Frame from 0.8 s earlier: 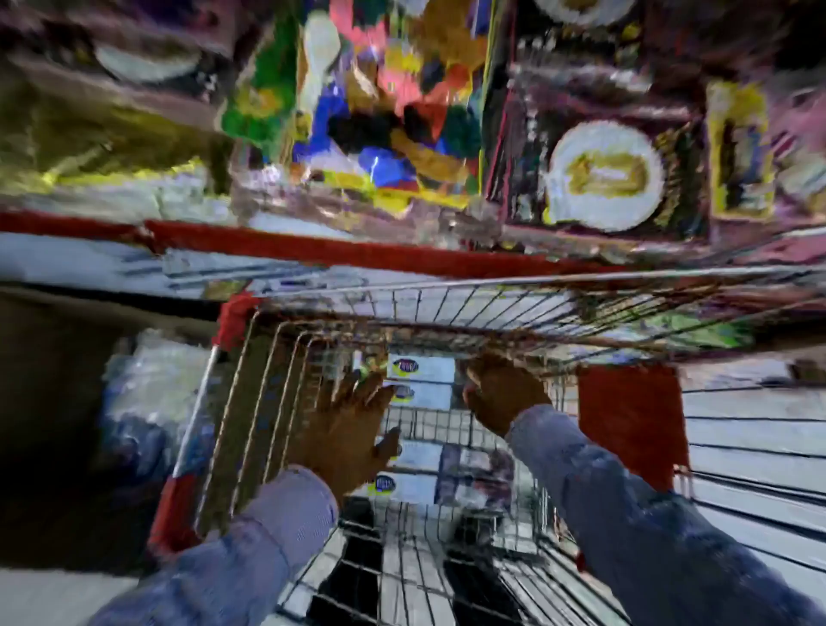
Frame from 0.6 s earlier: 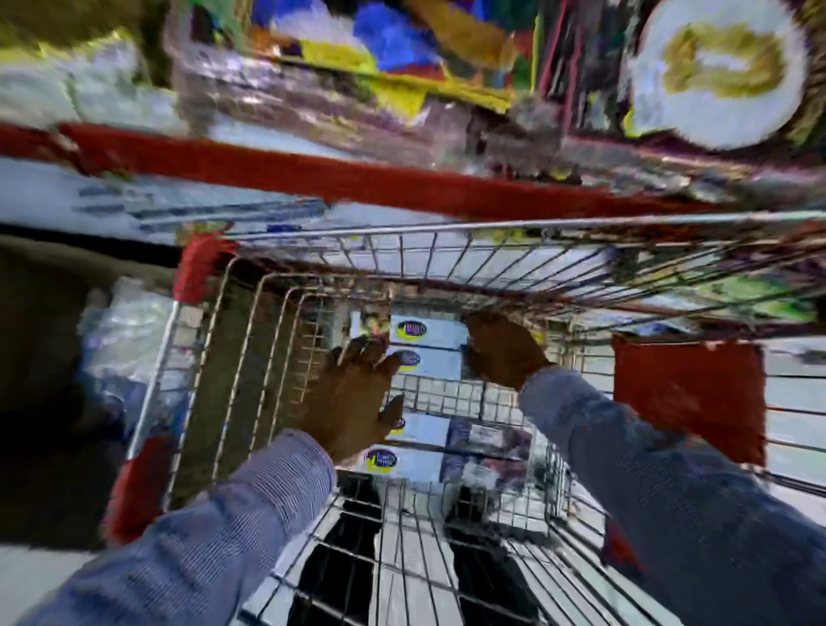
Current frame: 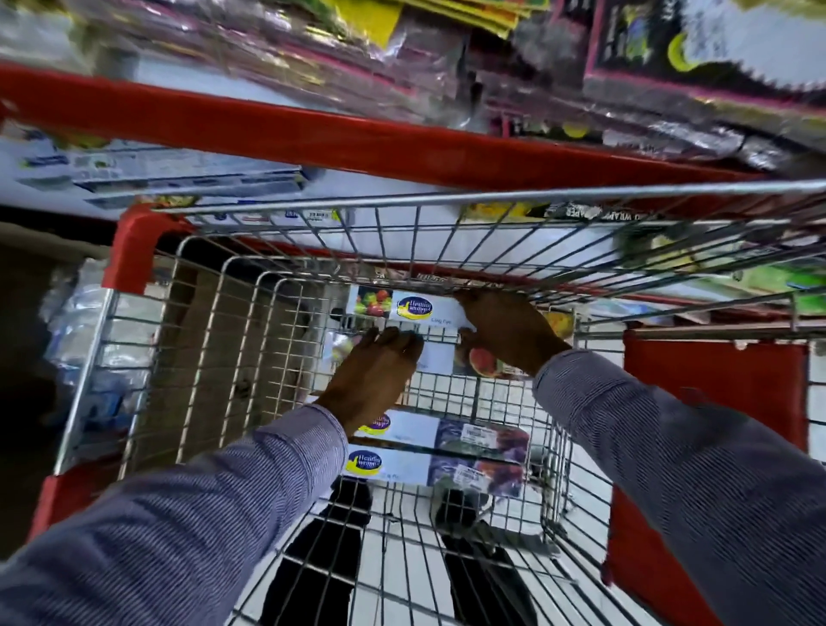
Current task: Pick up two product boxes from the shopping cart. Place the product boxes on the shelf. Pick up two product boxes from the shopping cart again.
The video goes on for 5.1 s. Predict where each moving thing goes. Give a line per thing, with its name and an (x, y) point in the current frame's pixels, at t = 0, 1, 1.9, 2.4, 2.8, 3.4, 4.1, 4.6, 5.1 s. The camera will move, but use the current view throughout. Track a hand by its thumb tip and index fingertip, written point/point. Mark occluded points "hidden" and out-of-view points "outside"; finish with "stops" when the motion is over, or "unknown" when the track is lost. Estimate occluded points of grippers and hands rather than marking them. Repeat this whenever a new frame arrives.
light blue cling wrap box: (429, 431) (429, 431) (429, 431) (429, 431) (429, 431) (429, 431) (429, 431) (411, 423) (431, 372)
light blue cling wrap box: (419, 470) (419, 470) (419, 470) (419, 470) (419, 470) (419, 470) (419, 470) (405, 472) (413, 448)

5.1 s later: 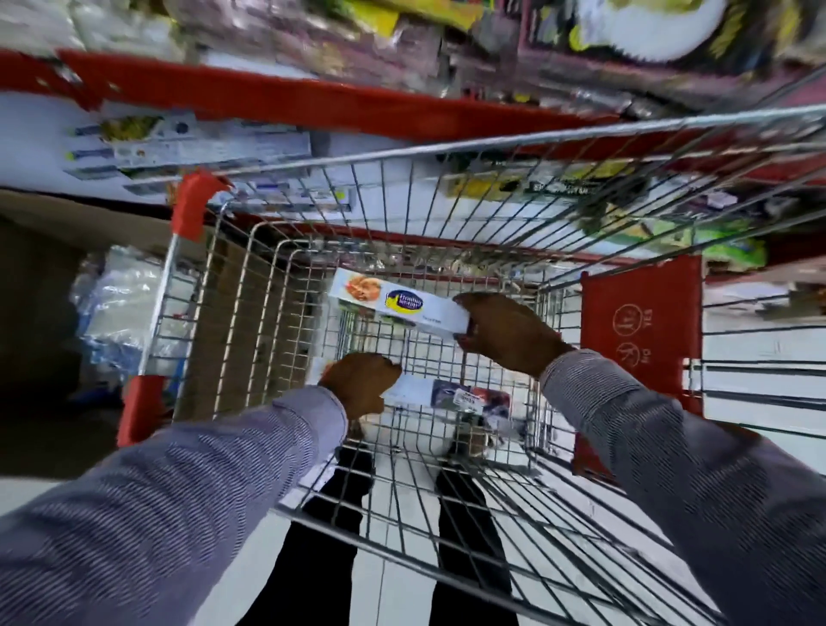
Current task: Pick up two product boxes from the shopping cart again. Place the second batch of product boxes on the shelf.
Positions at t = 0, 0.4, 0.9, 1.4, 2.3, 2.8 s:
light blue cling wrap box: (426, 310) outside hidden hidden hidden hidden
light blue cling wrap box: (413, 391) (501, 295) hidden hidden hidden hidden
left hand: (376, 398)/(392, 366) (405, 347)/(442, 213) unknown
right hand: (457, 339)/(456, 299) (597, 111)/(579, 38) unknown

